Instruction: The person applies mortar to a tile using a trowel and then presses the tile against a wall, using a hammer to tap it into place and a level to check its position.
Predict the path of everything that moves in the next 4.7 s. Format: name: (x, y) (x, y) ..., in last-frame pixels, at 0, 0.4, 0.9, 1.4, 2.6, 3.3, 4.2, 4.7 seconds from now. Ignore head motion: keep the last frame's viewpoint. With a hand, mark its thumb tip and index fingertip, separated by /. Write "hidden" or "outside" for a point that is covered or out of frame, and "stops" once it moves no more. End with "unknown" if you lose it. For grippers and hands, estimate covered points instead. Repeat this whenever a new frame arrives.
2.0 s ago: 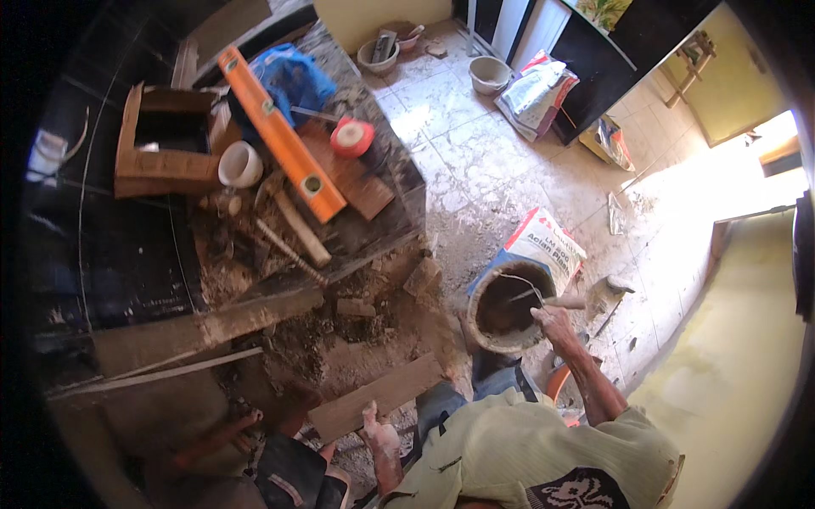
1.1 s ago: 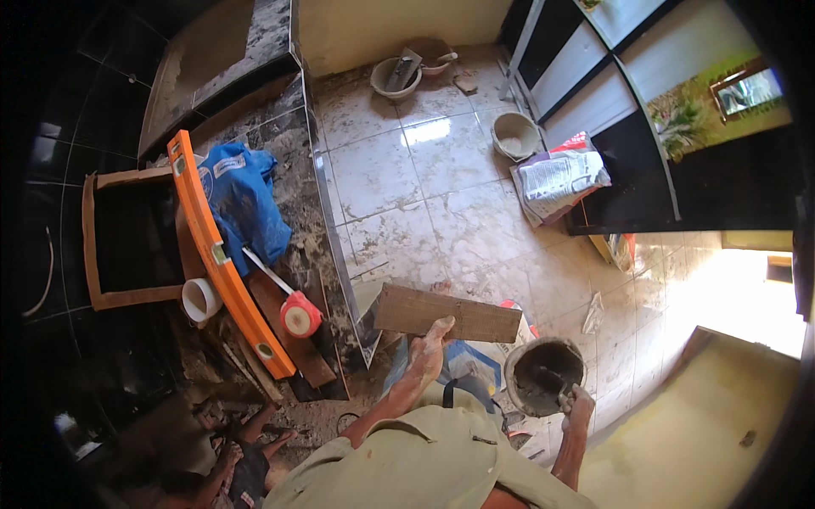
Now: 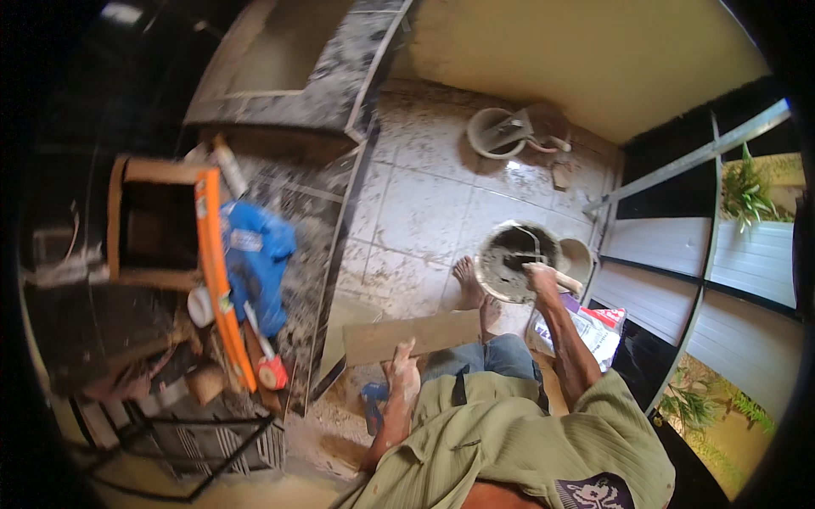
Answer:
long brown tile: (413, 336) (431, 298) (459, 268) (480, 245) stops
grey mortar bucket: (518, 262) (500, 217) (486, 207) stops
wooden-handled mortar trowel: (544, 267) (522, 216) (507, 202) stops
orange water bucket with tools: (545, 129) (545, 129) (545, 129) (545, 129) (554, 139) (564, 155) (588, 168) (561, 185)
left hand: (409, 343)/(406, 337) (415, 305)/(417, 301) (446, 263)/(445, 260) (470, 244)/(471, 242) (478, 240)/(477, 240) (481, 234)/(483, 237) (485, 241)/(480, 238) (479, 237)/(476, 239)
right hand: (526, 268)/(526, 273) (505, 229)/(505, 231) (492, 223)/(491, 222) (519, 220)/(521, 212) (571, 152)/(569, 149) (580, 178)/(579, 179) (599, 196)/(597, 196) (592, 203)/(591, 206)

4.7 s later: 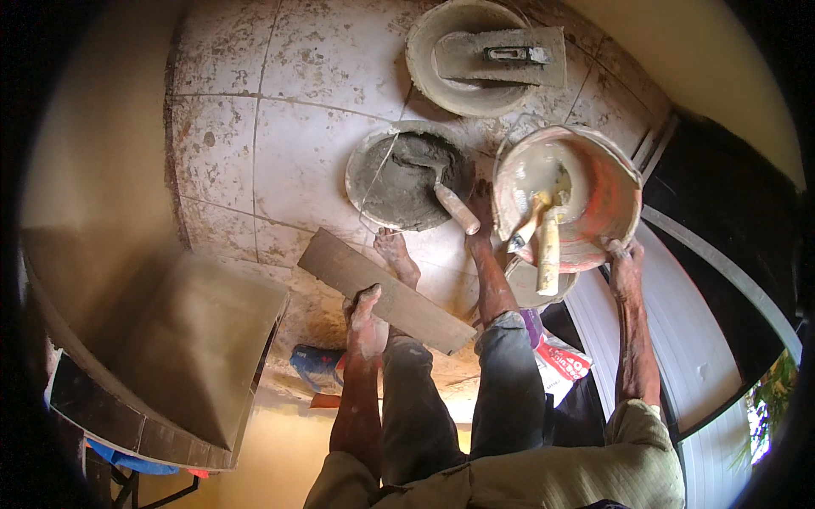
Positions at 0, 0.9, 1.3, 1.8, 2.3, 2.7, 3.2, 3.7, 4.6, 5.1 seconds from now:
long brown tile: (385, 294) (356, 305) (359, 302) (360, 301) (357, 302) (369, 295) (384, 275) (371, 289) (332, 447) (350, 507)
grey mortar bucket: (407, 177) (407, 177) (407, 177) (407, 177) (407, 177) (407, 177) (407, 177) (407, 177) (454, 209) (592, 247)
wooden-handled mortar trowel: (441, 187) (441, 187) (441, 187) (441, 187) (441, 187) (441, 187) (441, 187) (441, 187) (447, 224) (603, 312)
orange water bucket with tools: (567, 200) (484, 212) (478, 210) (485, 205) (547, 204) (619, 163) (604, 97) (597, 99) stops
left hand: (373, 292)/(372, 279) (341, 305)/(344, 294) (347, 301)/(345, 294) (349, 299)/(346, 291) (347, 305)/(345, 294) (350, 293)/(354, 282) (369, 278)/(371, 270) (357, 286)/(359, 279) (318, 451)/(317, 443) (345, 508)/(341, 504)
right hand: (611, 241)/(606, 235) (553, 239)/(556, 215) (544, 243)/(554, 212) (549, 236)/(557, 208) (600, 237)/(596, 221) (630, 214)/(626, 203) (611, 133)/(610, 134) (505, 173)/(509, 165) (483, 224)/(497, 250) (609, 297)/(608, 311)

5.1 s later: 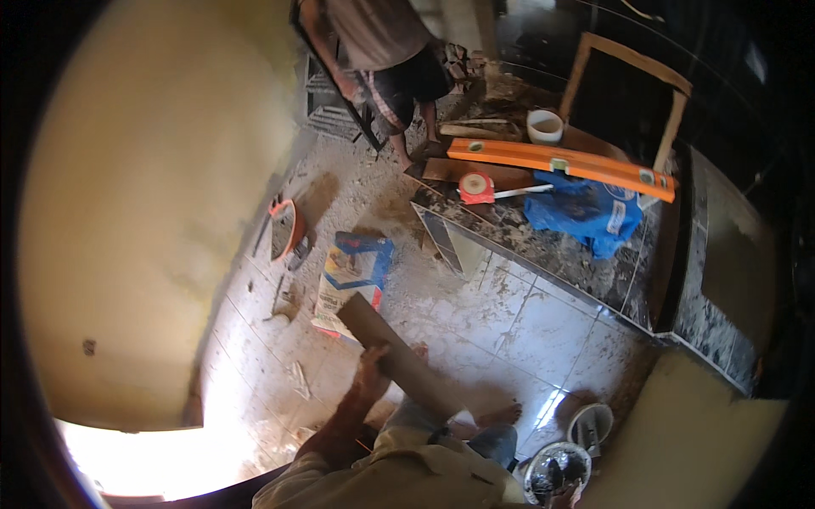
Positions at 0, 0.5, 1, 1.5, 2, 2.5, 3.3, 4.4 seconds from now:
long brown tile: (399, 359) (308, 246) (307, 161) (364, 112) (382, 89) (412, 79) (453, 59) (443, 66)
grey mortar bucket: (556, 475) (530, 432) (479, 366) (474, 356) (414, 294) (407, 307) (382, 258) (377, 208)
wooden-handled mortar trowel: (558, 481) (512, 442) (487, 401) (467, 366) (404, 298) hidden hidden (364, 223)
left hand: (387, 348)/(392, 344) (304, 241)/(301, 232) (298, 156)/(307, 151) (357, 106)/(368, 105) (383, 84)/(391, 84) (411, 71)/(414, 70) (454, 53)/(458, 55) (450, 55)/(457, 59)
right hand: (575, 476)/(568, 479) (545, 444)/(535, 448) (497, 369)/(488, 374) (476, 376)/(470, 378) (407, 306)/(404, 311) (405, 316)/(399, 313) (373, 259)/(367, 256) (362, 225)/(359, 215)

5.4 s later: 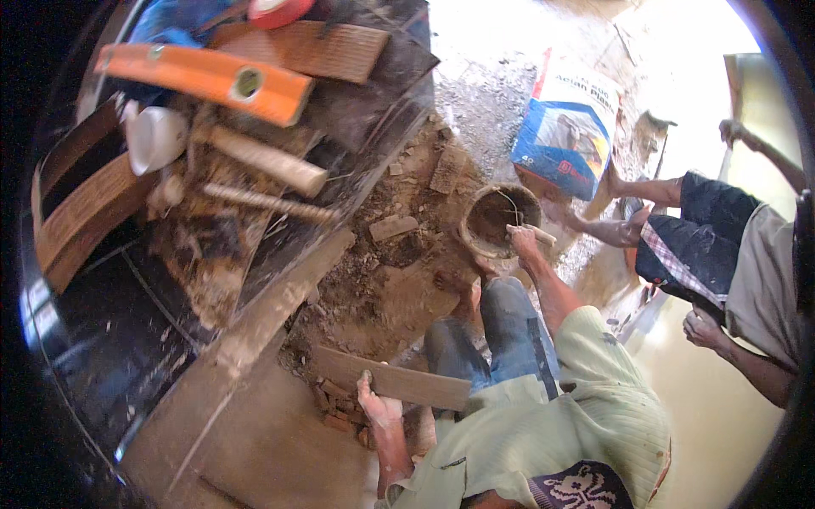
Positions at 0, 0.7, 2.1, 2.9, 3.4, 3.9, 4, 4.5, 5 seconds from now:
long brown tile: (390, 379) (404, 336) (426, 318) (424, 322) (426, 322) (429, 320) (427, 322) (418, 323) (415, 327)
grey mortar bucket: (500, 223) (499, 205) stops
wooden-handled mortar trowel: (523, 227) (516, 214) (518, 211) (505, 217) (523, 224) (511, 217) (510, 219) (521, 208) (522, 216)
left hand: (364, 374)/(372, 365) (393, 325)/(390, 321) (411, 309)/(415, 307) (410, 315)/(414, 312) (410, 313)/(417, 312) (417, 312)/(417, 310) (413, 314)/(415, 312) (403, 316)/(410, 316) (404, 321)/(403, 315)
right hand: (509, 231)/(507, 230) (481, 248)/(481, 239) (526, 228)/(530, 218) (496, 233)/(500, 230) (519, 249)/(523, 234) (501, 232)/(507, 224) (502, 240)/(507, 228) (519, 234)/(523, 217) (527, 245)/(526, 228)

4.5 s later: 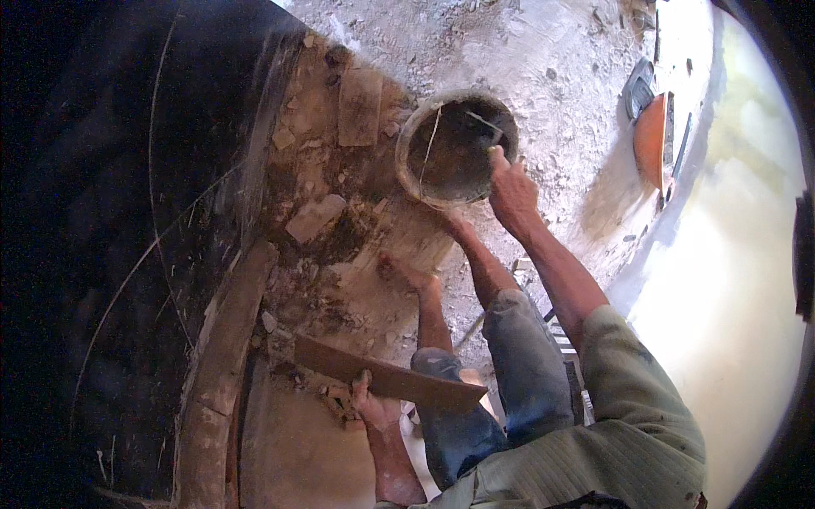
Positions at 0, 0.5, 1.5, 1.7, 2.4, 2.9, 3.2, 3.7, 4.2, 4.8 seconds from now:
wooden-handled mortar trowel: (493, 137) (499, 153) (478, 165) (511, 168) (465, 172) (486, 165) (479, 173) (449, 176) (489, 147) (486, 141)
left hand: (363, 374)/(374, 365) (368, 380)/(365, 365) (366, 367)/(370, 356) (369, 372)/(368, 362) (362, 370)/(364, 360) (367, 367)/(372, 359) (374, 363)/(372, 356) (375, 362)/(378, 352) (373, 369)/(373, 361) (371, 369)/(374, 363)
right hand: (501, 182)/(500, 153) (519, 200)/(512, 172) (502, 202)/(495, 183) (530, 216)/(520, 184) (461, 219)/(468, 191) (473, 200)/(484, 191) (471, 219)/(474, 216) (474, 185)/(465, 186) (498, 189)/(495, 163) (518, 187)/(508, 165)

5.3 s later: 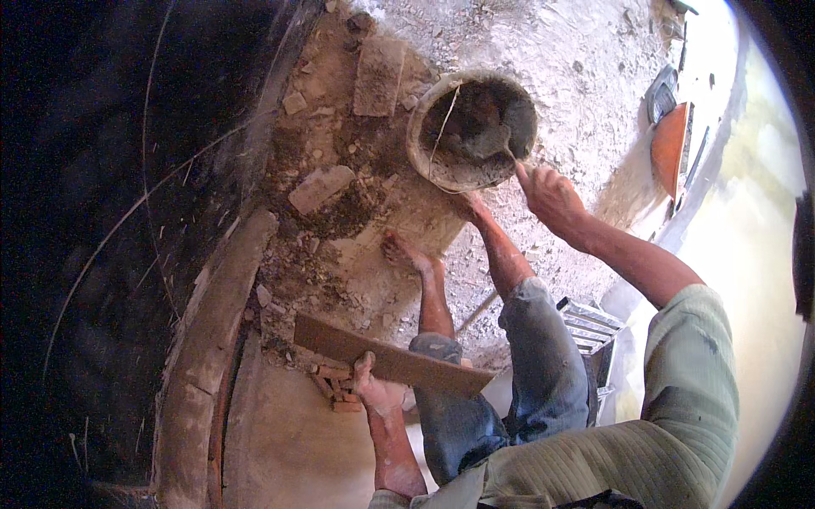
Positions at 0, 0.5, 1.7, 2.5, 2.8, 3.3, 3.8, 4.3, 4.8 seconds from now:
long brown tile: (391, 358) (394, 354) (384, 348) (381, 358) (385, 357) (394, 349) (385, 354) (388, 349) (398, 340)
wooden-handled mortar trowel: (503, 146) (474, 145) (492, 121) (494, 145) (501, 136) (502, 133) (506, 119) (488, 141) (525, 118)
left hand: (369, 355)/(373, 347) (371, 350)/(374, 344) (359, 346)/(366, 340) (355, 355)/(364, 345) (367, 355)/(370, 347) (370, 346)/(372, 339) (378, 352)/(366, 342) (364, 343)/(369, 337) (376, 336)/(384, 327)
right hand: (539, 185)/(526, 163) (506, 181)/(495, 158) (521, 158)/(500, 132) (522, 179)/(503, 152) (528, 178)/(511, 149) (536, 157)/(522, 145) (543, 151)/(524, 132) (497, 185)/(500, 169) (529, 170)/(525, 149)

